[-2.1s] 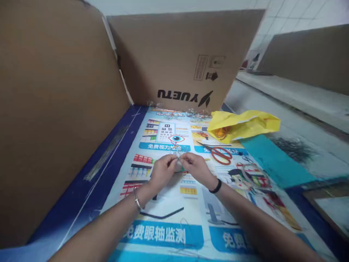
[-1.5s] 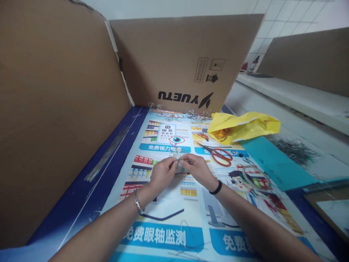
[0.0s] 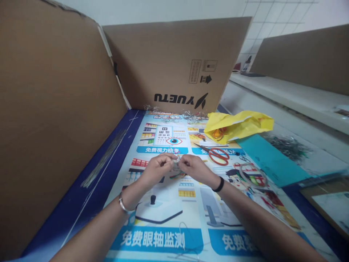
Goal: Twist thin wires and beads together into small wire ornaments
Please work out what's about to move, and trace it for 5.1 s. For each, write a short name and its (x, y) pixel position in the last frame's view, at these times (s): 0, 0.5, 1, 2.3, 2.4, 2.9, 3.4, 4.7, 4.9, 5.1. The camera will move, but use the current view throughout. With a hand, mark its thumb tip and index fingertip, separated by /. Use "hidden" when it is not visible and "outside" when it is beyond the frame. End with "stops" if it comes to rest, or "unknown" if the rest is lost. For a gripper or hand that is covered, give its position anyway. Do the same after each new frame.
left hand: (173, 162)/(171, 171) (174, 164)/(176, 166) (173, 168)/(176, 170) (176, 164)/(169, 165) (175, 164)/(169, 164) (169, 167)/(172, 168) (169, 165)/(173, 169) (172, 164)/(172, 168) (168, 162)/(170, 167) (163, 159)/(167, 164)
right hand: (181, 164)/(183, 169) (182, 164)/(184, 168) (178, 167)/(179, 173) (180, 165)/(177, 169) (179, 166)/(176, 169) (180, 163)/(177, 164) (179, 163)/(172, 164) (184, 163)/(182, 165) stops

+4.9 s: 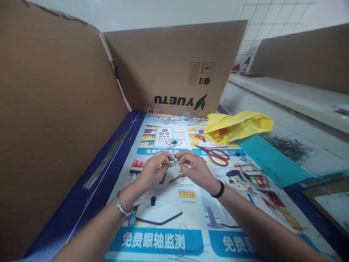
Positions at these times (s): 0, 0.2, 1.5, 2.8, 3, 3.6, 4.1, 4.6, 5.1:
silver wire ornament: (174, 162) (173, 162) (174, 172) (173, 172) (173, 174) (172, 176) (172, 176) (173, 176) (172, 173)
right hand: (184, 166)/(182, 168) (185, 163)/(184, 167) (183, 167)/(182, 170) (179, 165)/(175, 161) (177, 165)/(173, 162) (178, 169)/(176, 171) (179, 164)/(175, 167) (177, 166)/(175, 169) (182, 170)/(180, 172)

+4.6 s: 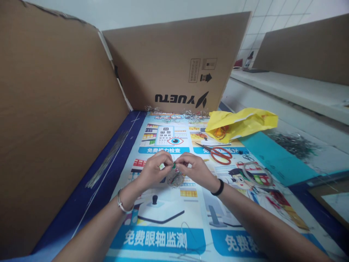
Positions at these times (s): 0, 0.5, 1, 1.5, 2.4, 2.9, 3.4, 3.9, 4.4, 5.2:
silver wire ornament: (174, 175) (173, 172) (175, 174) (179, 173) (171, 164) (168, 164) (169, 163) stops
green twist wire: hidden hidden hidden hidden (177, 176) (176, 176) (175, 177) (175, 174) (175, 175) (174, 184)
left hand: (171, 164)/(171, 169) (166, 158)/(167, 161) (168, 165)/(171, 163) (170, 167)/(177, 167) (163, 164)/(164, 163) (159, 162)/(158, 159) (160, 162)/(160, 160) (159, 163)/(160, 160) (160, 162)/(160, 160) (163, 163)/(163, 160)
right hand: (178, 165)/(177, 168) (183, 169)/(182, 171) (183, 164)/(182, 166) (182, 163)/(182, 164) (188, 157)/(187, 160) (182, 171)/(180, 171) (181, 173)/(181, 176) (185, 172)/(183, 175) (182, 174)/(179, 173) (181, 181)/(179, 185)

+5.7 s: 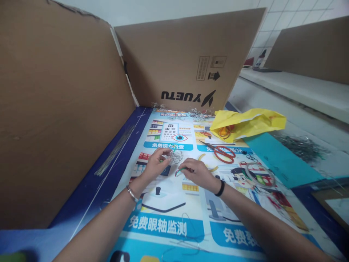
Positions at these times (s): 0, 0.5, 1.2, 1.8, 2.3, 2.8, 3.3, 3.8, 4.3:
green twist wire: (179, 171) (179, 167) (181, 166) (184, 170) (182, 172) (178, 167) (173, 157) (173, 160) (171, 152)
green twist wire: (178, 172) (178, 170) (180, 169) (179, 200) stops
left hand: (169, 159)/(171, 151) (169, 158)/(171, 150) (176, 171)/(179, 173) (183, 173)/(184, 172) (180, 176)/(180, 177) (173, 165)/(174, 159) (171, 160)/(172, 161) (173, 163)/(175, 159) (172, 162)/(175, 162)
right hand: (184, 170)/(179, 172) (183, 166)/(181, 167) (186, 163)/(183, 165) (185, 166)/(185, 168) (184, 174)/(180, 175) (182, 170)/(179, 171) (178, 170)/(175, 173) (178, 173)/(175, 177) (177, 175)/(175, 177)

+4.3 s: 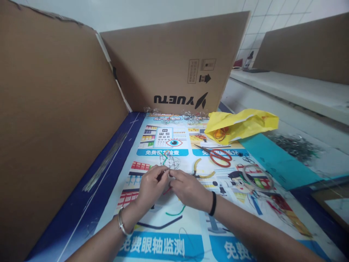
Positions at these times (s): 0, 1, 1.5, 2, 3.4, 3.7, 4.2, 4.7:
silver wire ornament: (171, 163) (171, 167) (172, 167) (172, 169) stops
green twist wire: (165, 160) (166, 163) (169, 165) (171, 163) (172, 165) stops
left hand: (166, 172)/(170, 171) (167, 170)/(168, 174) (170, 175)/(173, 175) (170, 178)/(176, 175) (171, 180)/(176, 180) (172, 180)/(176, 181) (170, 177)/(173, 175) (170, 178)/(171, 179)
right hand: (172, 185)/(171, 187) (181, 173)/(180, 176) (177, 173)/(176, 177) (177, 172)/(176, 176) (177, 173)/(177, 177) stops

